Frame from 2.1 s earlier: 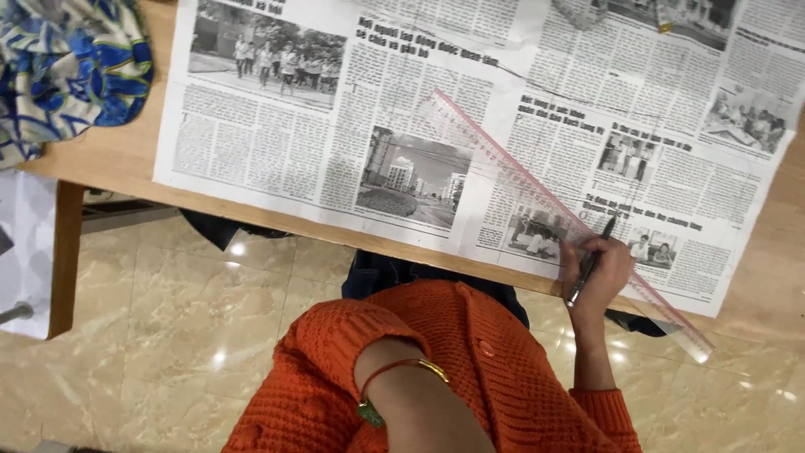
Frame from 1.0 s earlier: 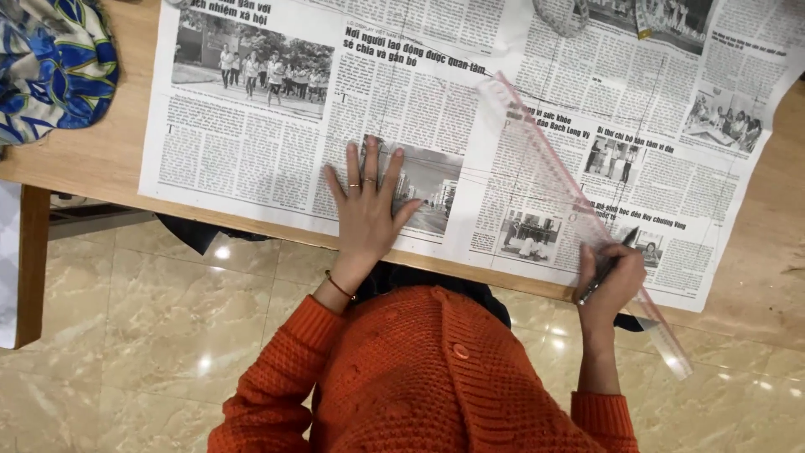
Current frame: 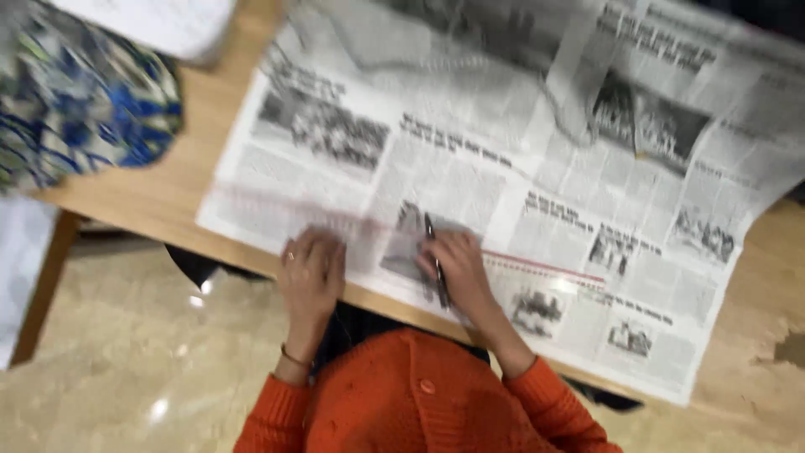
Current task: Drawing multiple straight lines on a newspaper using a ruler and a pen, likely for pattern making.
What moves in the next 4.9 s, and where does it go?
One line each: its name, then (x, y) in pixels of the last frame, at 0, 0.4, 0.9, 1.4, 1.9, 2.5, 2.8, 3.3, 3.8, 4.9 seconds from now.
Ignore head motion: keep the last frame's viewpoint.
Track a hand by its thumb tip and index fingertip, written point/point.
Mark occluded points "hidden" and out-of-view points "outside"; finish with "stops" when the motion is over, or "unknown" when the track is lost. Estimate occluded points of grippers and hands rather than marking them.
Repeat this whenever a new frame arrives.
clear ruler with red markings: (405, 247) (389, 226) (381, 218) (381, 211) stops
black pen: (435, 260) (412, 243) (466, 250) (471, 250) stops
left hand: (345, 248)/(337, 244) (325, 228)/(313, 206) (326, 214)/(303, 182) (325, 203)/(297, 169) (329, 204)/(298, 171) (328, 204)/(297, 171) (328, 203)/(298, 170) (330, 204)/(299, 170) stops
right hand: (421, 258)/(424, 250) (393, 242)/(399, 232) (438, 244)/(459, 238) (442, 244)/(461, 237) (442, 243)/(463, 235) stops

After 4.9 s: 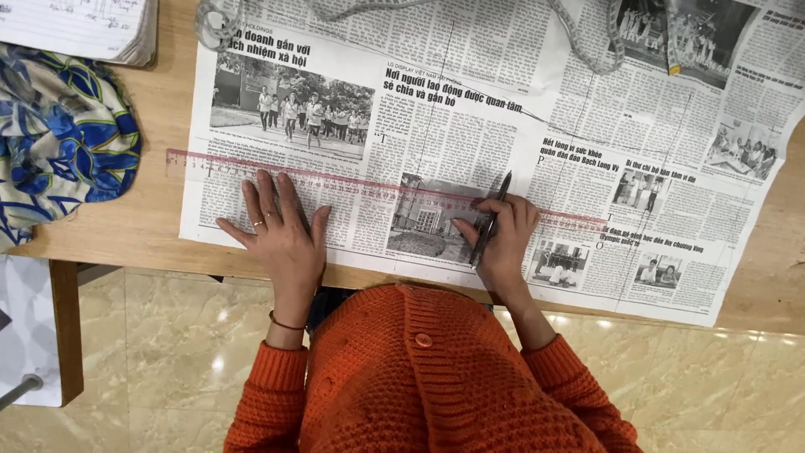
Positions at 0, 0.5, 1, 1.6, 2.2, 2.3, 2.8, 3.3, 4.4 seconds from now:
clear ruler with red markings: (386, 199) (385, 198) (385, 203) (363, 209) (345, 204) stops
black pen: (491, 219) (490, 219) (488, 223) (433, 204) (202, 138) (217, 125) (391, 78) (429, 100) (428, 102)
left hand: (332, 203)/(284, 174) (349, 190)/(280, 172) (348, 192)/(271, 173) (343, 197)/(264, 175) (344, 198)/(276, 177) (346, 195)/(268, 167) (353, 185)/(250, 178) (355, 188)/(252, 174) (354, 190)/(250, 182)
right hand: (456, 218)/(481, 206) (455, 218)/(481, 207) (451, 221)/(478, 209) (411, 191)/(401, 182) (177, 153)/(183, 144) (200, 131)/(199, 129) (372, 72)/(373, 70) (416, 91)/(420, 97) (412, 95)/(416, 100)

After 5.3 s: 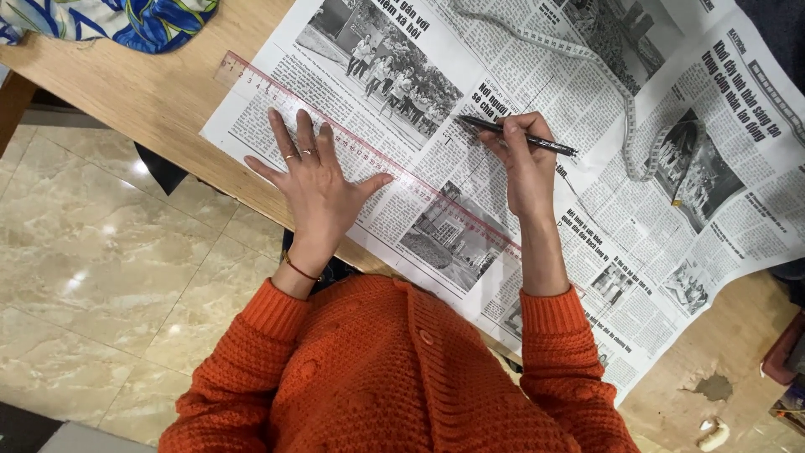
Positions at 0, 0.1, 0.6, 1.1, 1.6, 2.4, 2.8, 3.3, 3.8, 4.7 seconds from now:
clear ruler with red markings: (390, 180) (389, 180) (389, 179) (390, 178) (393, 180) (383, 187) (389, 192) (414, 190) (421, 184) (424, 183)
black pen: (517, 135) (516, 134) (515, 135) (495, 184) (504, 204) (301, 66) (280, 81) (502, 253) (497, 258) (517, 277)
left hand: (396, 171)/(321, 120) (395, 171)/(321, 120) (394, 173)/(320, 119) (393, 178)/(319, 115) (392, 176)/(318, 109) (394, 178)/(329, 136) (394, 182)/(330, 108) (395, 181)/(338, 121) (403, 155)/(353, 91) (401, 150)/(353, 96)
right hand: (508, 122)/(506, 128) (507, 122)/(505, 127) (505, 121)/(503, 130) (473, 173)/(475, 181) (484, 195)/(487, 205) (270, 68)/(286, 79) (256, 86)/(251, 81) (465, 250)/(488, 245) (465, 247)/(485, 251) (485, 264)/(504, 268)

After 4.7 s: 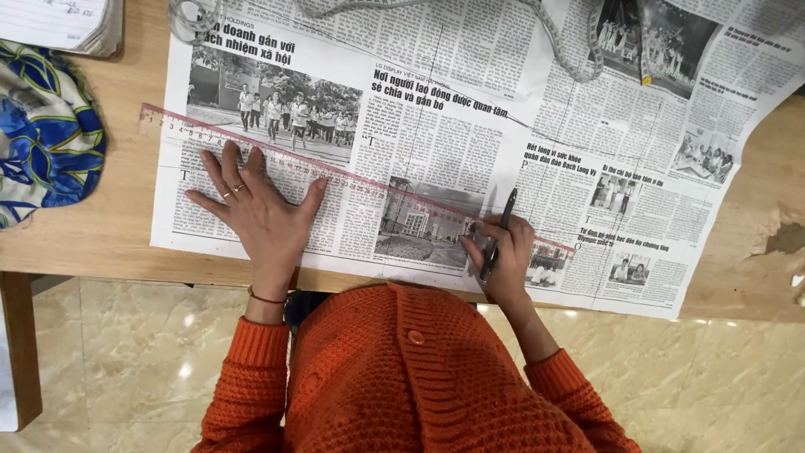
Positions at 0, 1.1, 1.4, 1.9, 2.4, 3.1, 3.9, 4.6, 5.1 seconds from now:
black pen: (498, 235) (509, 238) (509, 238) (510, 238) (511, 237) (515, 234) (514, 236) stops
right hand: (462, 236)/(481, 233) (471, 239)/(492, 234) stops

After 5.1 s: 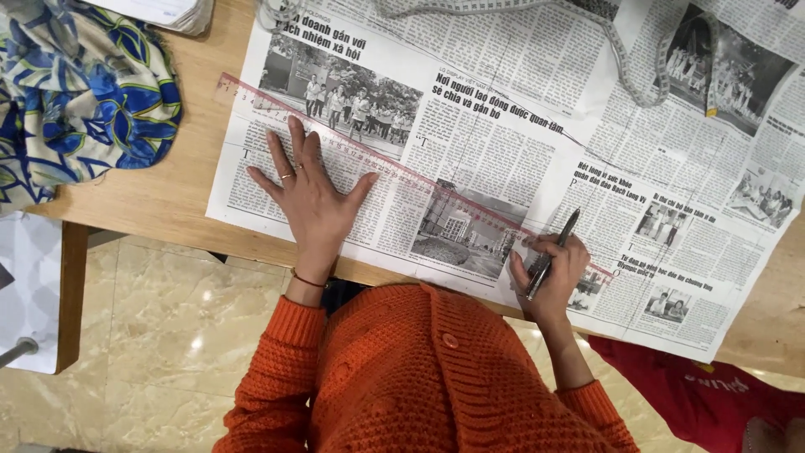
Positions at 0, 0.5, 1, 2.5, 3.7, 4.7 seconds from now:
black pen: (551, 254) (554, 252) (553, 251) (549, 222) (540, 217) (588, 262)
left hand: (377, 173)/(313, 134) (392, 170)/(317, 129) (394, 169)/(313, 132) (403, 168)/(307, 121) (410, 170)/(312, 121) (411, 172)/(318, 131)
right hand: (511, 249)/(536, 249) (513, 247)/(535, 245) (515, 247)/(538, 244) (534, 201)/(513, 218) (519, 206)/(525, 230) (545, 269)/(572, 265)

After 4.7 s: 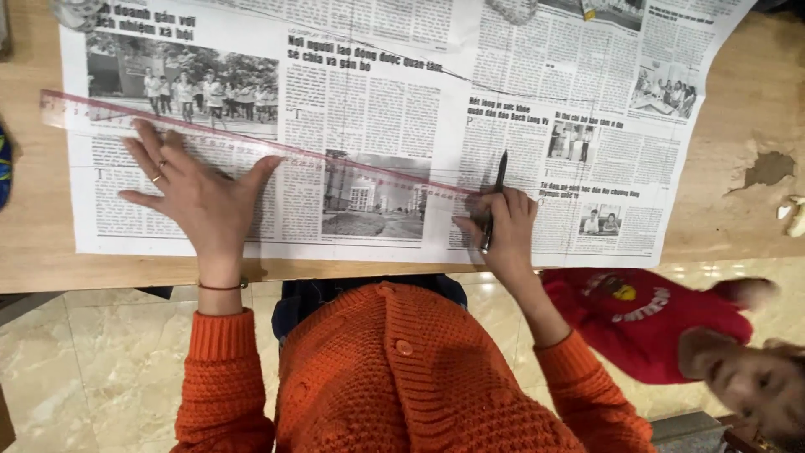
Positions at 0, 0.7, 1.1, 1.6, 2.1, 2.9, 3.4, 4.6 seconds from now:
clear ruler with red markings: (296, 166) (322, 201) (319, 185) (316, 181) (316, 179) (327, 177) (343, 181) (344, 182)
black pen: (494, 201) (552, 182) (546, 182) (535, 187) (529, 194) (484, 189) (447, 193) (474, 184)
left hand: (283, 153)/(163, 133) (299, 197)/(298, 198) (301, 176)/(292, 176) (304, 175)/(297, 175) (305, 171)/(296, 172) (307, 165)/(300, 168) (301, 168)/(298, 174) (254, 177)/(194, 175)
right hand: (455, 219)/(481, 208) (535, 189)/(536, 185) (540, 176)/(533, 179) (525, 183)/(523, 190) (513, 190)/(517, 195) (470, 187)/(472, 190) (427, 213)/(421, 204) (450, 195)/(458, 195)

